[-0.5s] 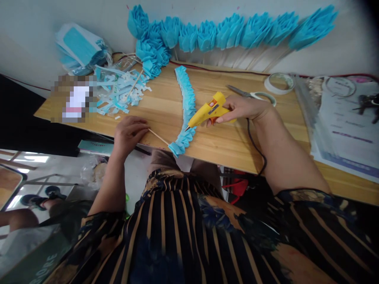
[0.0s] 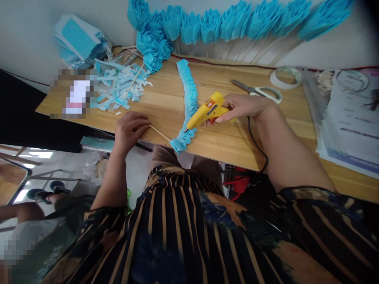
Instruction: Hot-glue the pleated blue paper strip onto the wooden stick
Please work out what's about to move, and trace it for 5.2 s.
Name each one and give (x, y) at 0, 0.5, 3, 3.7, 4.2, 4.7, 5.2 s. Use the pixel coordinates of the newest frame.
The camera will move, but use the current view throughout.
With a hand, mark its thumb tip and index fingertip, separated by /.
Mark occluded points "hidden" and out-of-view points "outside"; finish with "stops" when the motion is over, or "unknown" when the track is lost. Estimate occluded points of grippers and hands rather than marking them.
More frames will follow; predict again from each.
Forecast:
yellow hot glue gun: (210, 109) (209, 109) (224, 81) (230, 66) (250, 59) (243, 63) (240, 64)
thin wooden stick: (159, 133) (158, 133) (150, 124) (159, 134) stops
right hand: (214, 123)/(211, 117) (212, 126)/(208, 126) (218, 98)/(213, 95) (221, 82)/(217, 79) (236, 72)/(237, 71) (229, 75)/(230, 76) (227, 77)/(228, 74)

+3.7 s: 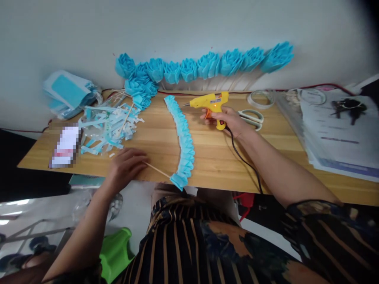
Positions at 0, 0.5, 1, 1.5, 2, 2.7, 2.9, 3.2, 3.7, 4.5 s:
yellow hot glue gun: (212, 102) (227, 93) (223, 97) (219, 97) (198, 84) (189, 90) (188, 90) (187, 92) stops
right hand: (208, 115)/(203, 112) (218, 104)/(219, 102) (213, 108)/(213, 106) (211, 108)/(211, 105) (195, 99)/(199, 98) (185, 101)/(188, 101) (185, 102)/(188, 101) (185, 104)/(186, 103) stops

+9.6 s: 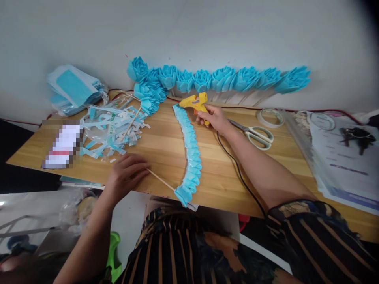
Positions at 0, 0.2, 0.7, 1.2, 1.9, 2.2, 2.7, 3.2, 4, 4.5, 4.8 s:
yellow hot glue gun: (196, 102) (198, 100) (200, 104) (200, 104) (199, 105) (199, 105) (202, 103) (201, 107) (201, 106) stops
right hand: (194, 112)/(196, 114) (197, 111)/(199, 113) (199, 113)/(202, 115) (199, 115)/(201, 117) (197, 114)/(198, 117) (198, 114)/(198, 117) (204, 114)/(204, 115) (205, 119)/(202, 117) (205, 119)/(202, 117) (207, 117)/(205, 117) (204, 116)/(207, 118)

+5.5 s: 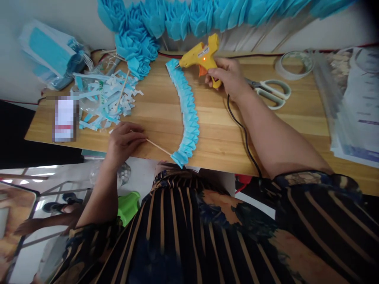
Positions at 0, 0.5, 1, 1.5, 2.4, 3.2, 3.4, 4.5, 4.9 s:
right hand: (208, 72)/(207, 75) (208, 71)/(206, 73) (208, 71)/(207, 73) (208, 71)/(206, 73) (210, 70)/(208, 72) (209, 70)/(208, 72) (208, 70)/(207, 71) (206, 68)/(207, 72) (201, 69)/(201, 70)

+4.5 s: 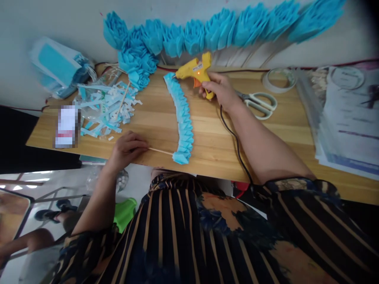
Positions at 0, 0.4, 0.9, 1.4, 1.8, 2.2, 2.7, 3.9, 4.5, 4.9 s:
yellow hot glue gun: (197, 70) (194, 69) (192, 73) (193, 74) (192, 74) (197, 68) (182, 54) (208, 75) stops
thin wooden stick: (159, 151) (159, 150) (160, 150) (159, 149) (159, 148) (159, 148) (160, 147) (156, 135) stops
left hand: (147, 147)/(149, 148) (148, 146)/(149, 148) (147, 146)/(149, 147) (147, 146)/(150, 147) (147, 145)/(149, 147) (147, 145)/(149, 147) (147, 145)/(150, 147) (153, 98)/(155, 102) (160, 79)/(158, 86) (161, 70)/(163, 74)
right hand: (199, 82)/(200, 85) (195, 82)/(196, 83) (195, 84)/(196, 85) (195, 83)/(195, 86) (195, 83)/(195, 87) (199, 77)/(199, 83) (187, 62)/(185, 69) (215, 85)/(212, 93) stops

